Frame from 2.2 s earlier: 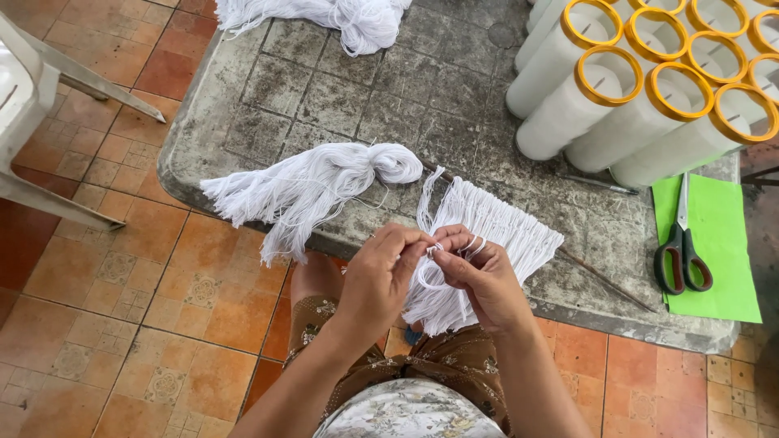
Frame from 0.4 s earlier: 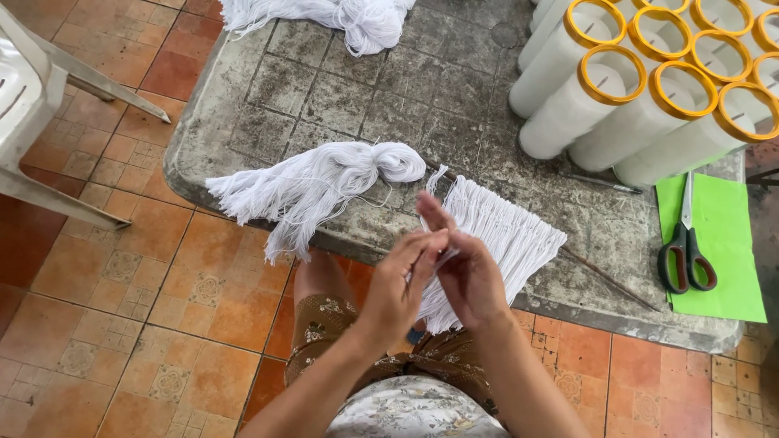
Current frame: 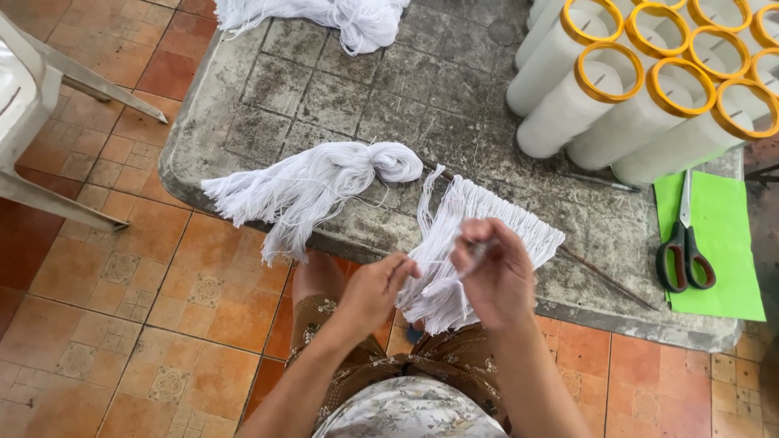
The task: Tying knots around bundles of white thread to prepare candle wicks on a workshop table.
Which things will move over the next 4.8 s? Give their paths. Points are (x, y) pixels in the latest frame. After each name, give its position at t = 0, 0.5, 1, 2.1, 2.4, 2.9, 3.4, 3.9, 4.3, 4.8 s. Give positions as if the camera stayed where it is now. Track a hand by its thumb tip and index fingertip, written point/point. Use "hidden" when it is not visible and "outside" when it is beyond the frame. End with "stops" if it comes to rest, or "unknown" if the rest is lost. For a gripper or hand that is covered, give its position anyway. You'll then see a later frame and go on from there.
small bunch of white wick threads: (448, 275) (437, 222) (427, 173) (442, 264) (515, 236) (427, 240) (413, 248) (416, 250) (422, 247) (447, 220)
left hand: (409, 271)/(416, 283) (363, 183)/(367, 157) (369, 188)/(369, 160) (404, 218)/(431, 215) (374, 235)/(388, 222) (408, 241)/(424, 230) (402, 252)/(402, 247) (391, 235)/(390, 235) (412, 261)/(425, 249) (322, 229)/(326, 237)
right hand: (503, 228)/(486, 240) (429, 259)/(427, 272) (390, 181)/(397, 175) (408, 289)/(426, 287) (539, 232)/(539, 228) (406, 263)/(420, 268) (402, 251)/(405, 257) (407, 253)/(410, 254) (422, 239)/(426, 232) (496, 210)/(505, 209)

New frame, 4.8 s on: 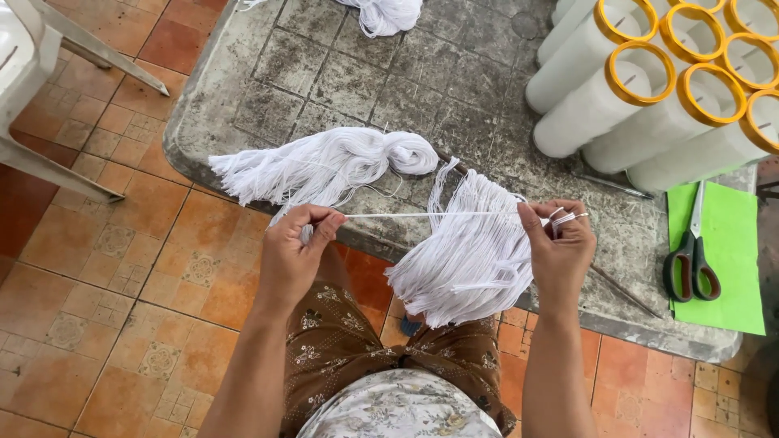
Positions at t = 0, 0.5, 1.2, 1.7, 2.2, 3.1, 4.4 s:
small bunch of white wick threads: (469, 214) (444, 236) (437, 282) (450, 264) (454, 254) (444, 253) (457, 253)
left hand: (340, 215)/(343, 224) (403, 235)/(406, 235) (434, 272)/(435, 274) (446, 259)/(444, 265) (445, 246)/(438, 248) (412, 228)/(421, 239) (465, 264)/(453, 249)
right hand: (518, 207)/(527, 206) (443, 250)/(457, 235) (434, 281)/(432, 269) (448, 257)/(451, 251) (447, 264)/(452, 259) (456, 252)/(448, 256) (478, 230)/(444, 212)

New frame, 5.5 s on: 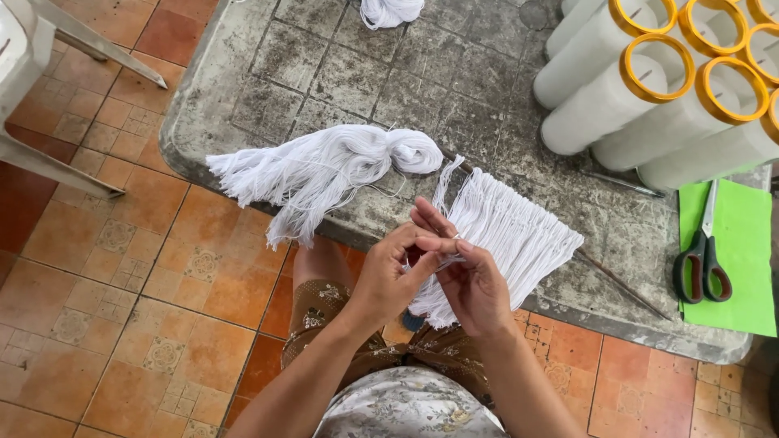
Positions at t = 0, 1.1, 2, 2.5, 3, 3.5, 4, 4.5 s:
small bunch of white wick threads: (443, 258) (445, 152) (507, 383) (550, 217) (423, 221) (411, 219) (431, 234) (492, 219)
left hand: (447, 249)/(448, 245) (382, 180)/(392, 167) (385, 179)/(394, 159) (372, 219)/(384, 205) (401, 221)/(397, 211) (376, 233)/(368, 230) (378, 224)/(391, 183) (349, 222)/(346, 221)
right hand: (465, 244)/(420, 234) (415, 158)/(418, 147) (531, 429)/outside (598, 207)/(600, 204) (413, 235)/(419, 222) (405, 229)/(412, 221) (393, 247)/(391, 237) (549, 214)/(561, 217)

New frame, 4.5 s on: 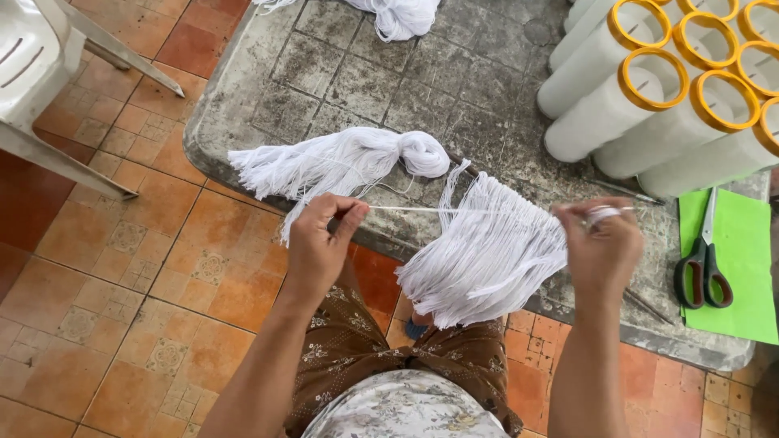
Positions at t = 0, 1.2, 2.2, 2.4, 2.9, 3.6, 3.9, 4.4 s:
small bunch of white wick threads: (499, 213) (457, 272) (463, 254) (458, 253) (459, 255) (470, 248) (467, 252) (461, 244)
left hand: (364, 213)/(361, 212) (461, 290)/(457, 285) (451, 244)/(453, 253) (434, 236)/(441, 247) (445, 240)/(444, 248) (453, 244)/(447, 254) (454, 254)/(448, 261) (452, 232)/(451, 237)
right hand: (554, 211)/(565, 214) (462, 258)/(465, 254) (472, 245)/(461, 260) (467, 245)/(456, 260) (467, 247)/(452, 261) (455, 256)/(457, 250) (463, 253)/(466, 249) (472, 245)/(455, 268)

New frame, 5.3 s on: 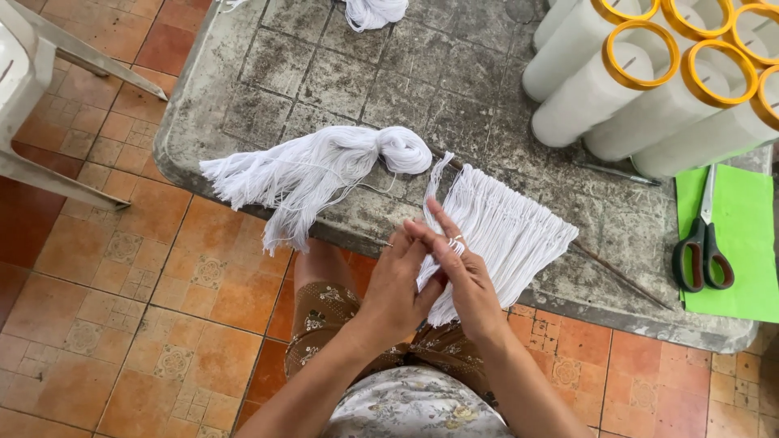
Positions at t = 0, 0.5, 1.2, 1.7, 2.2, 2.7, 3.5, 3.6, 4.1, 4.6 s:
small bunch of white wick threads: (443, 253) (482, 230) (437, 158) (436, 171) (436, 180) (429, 239) (507, 207) (506, 209) (400, 221) (424, 215)
left hand: (452, 275)/(442, 257) (391, 220)/(381, 213) (377, 180)/(377, 147) (375, 178)/(380, 161) (377, 179)/(383, 161) (373, 178)/(380, 153) (377, 222)/(393, 217) (367, 213)/(381, 211) (378, 228)/(386, 220) (368, 239)/(373, 253)
right hand: (464, 229)/(426, 215) (588, 186)/(564, 201) (412, 165)/(414, 158) (411, 175)/(418, 173) (413, 186)/(417, 183) (418, 262)/(417, 262) (558, 204)/(567, 201) (562, 204)/(570, 202) (394, 238)/(396, 233) (403, 227)/(408, 223)

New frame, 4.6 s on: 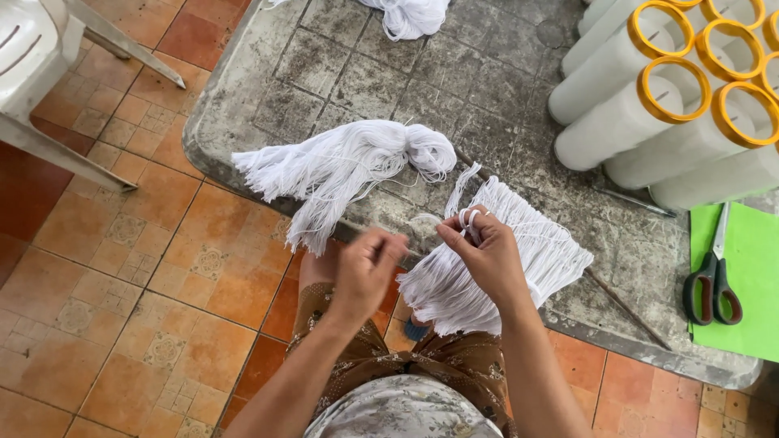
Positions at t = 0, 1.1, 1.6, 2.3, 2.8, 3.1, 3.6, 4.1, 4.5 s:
small bunch of white wick threads: (460, 223) (448, 245) (461, 250) (453, 239) (442, 271) (459, 278) (482, 256) (480, 246) (464, 249)
left hand: (406, 241)/(409, 256) (441, 238)/(448, 240) (449, 261)/(449, 270) (420, 240)/(422, 235) (442, 281)/(447, 285) (464, 268)/(466, 258) (476, 257)/(471, 254) (474, 247)/(475, 246) (441, 230)/(446, 239)
right hand: (439, 232)/(443, 229) (437, 261)/(442, 263) (455, 239)/(457, 251) (445, 248)/(487, 268) (434, 269)/(434, 259) (466, 263)/(470, 259) (473, 255)/(476, 251) (482, 247)/(474, 254) (479, 244)/(465, 260)

